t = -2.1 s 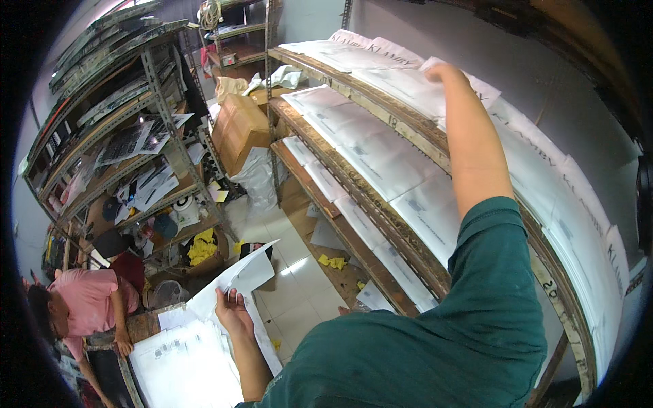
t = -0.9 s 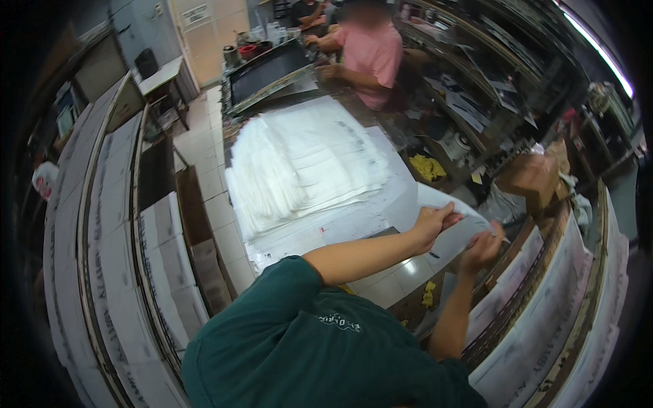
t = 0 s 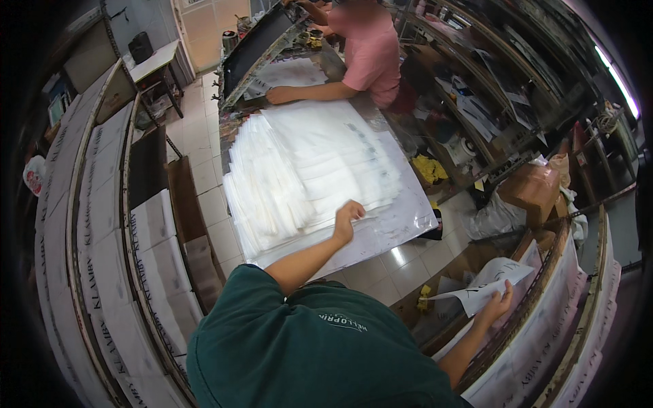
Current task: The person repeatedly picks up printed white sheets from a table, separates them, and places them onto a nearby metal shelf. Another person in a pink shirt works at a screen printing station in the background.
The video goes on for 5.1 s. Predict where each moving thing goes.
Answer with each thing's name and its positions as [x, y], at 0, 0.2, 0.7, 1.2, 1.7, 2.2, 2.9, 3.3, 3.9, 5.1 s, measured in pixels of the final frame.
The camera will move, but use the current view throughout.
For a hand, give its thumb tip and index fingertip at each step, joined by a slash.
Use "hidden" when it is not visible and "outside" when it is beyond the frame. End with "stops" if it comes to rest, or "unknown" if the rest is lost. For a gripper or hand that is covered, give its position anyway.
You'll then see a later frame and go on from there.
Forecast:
white KLAMBY printed sheet: [488, 286] [471, 287] [505, 305] hidden hidden hidden hidden hidden hidden hidden
white KLAMBY printed sheet: [288, 76] [288, 76] [366, 157] [447, 213] [473, 256] [478, 266] [472, 271] [472, 288] [439, 291] [463, 277]
left hand: [353, 207]/[359, 211] [327, 158]/[333, 163] [344, 157]/[347, 160] [404, 187]/[404, 192] [423, 218]/[422, 224] [433, 230]/[432, 237] [438, 239]/[440, 244] [434, 254]/[437, 258] [407, 262]/[411, 262] [324, 160]/[326, 163]
right hand: [497, 292]/[507, 281] [502, 298]/[513, 284] [543, 317]/[549, 288] unknown

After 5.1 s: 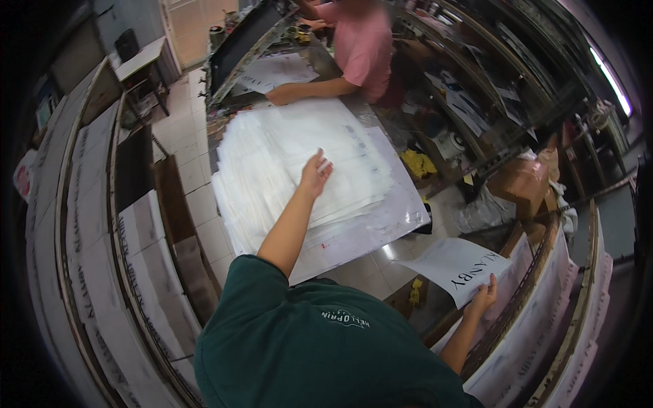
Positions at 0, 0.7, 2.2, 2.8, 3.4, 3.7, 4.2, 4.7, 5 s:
white KLAMBY printed sheet: [457, 268] [486, 332] outside stops
white KLAMBY printed sheet: [278, 73] [335, 133] [434, 291] [443, 306] [412, 315] [406, 323] [436, 314] [428, 314] [425, 318]
left hand: [319, 151]/[321, 154] [340, 153]/[343, 156] [426, 262]/[427, 265] [452, 274]/[452, 279] [413, 316]/[413, 319] [385, 283]/[390, 282] [328, 247]/[333, 250] [341, 233]/[345, 237] [327, 220]/[332, 223]
right hand: [482, 286]/[492, 273] [535, 356]/[545, 329] unknown

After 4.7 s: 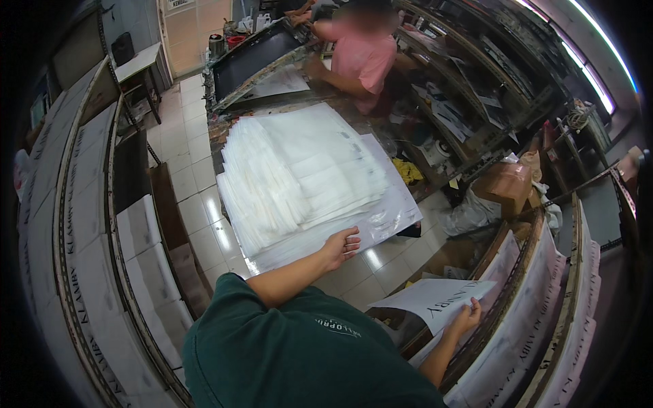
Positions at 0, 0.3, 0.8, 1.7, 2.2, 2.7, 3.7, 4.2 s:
white KLAMBY printed sheet: [437, 303] [432, 309] [450, 315] outside hidden hidden hidden hidden
white KLAMBY printed sheet: [280, 82] [280, 82] [280, 82] [373, 161] [412, 229] [416, 296] [438, 309] [447, 307]
left hand: [356, 229]/[358, 234] [343, 217]/[344, 222] [322, 163]/[327, 169] [370, 164]/[368, 168] [403, 218]/[403, 221] [407, 249]/[407, 251] [436, 251]/[437, 257] [411, 278]/[412, 281]
right hand: [465, 306]/[472, 298] [463, 312]/[469, 303] [470, 319]/[477, 310] unknown

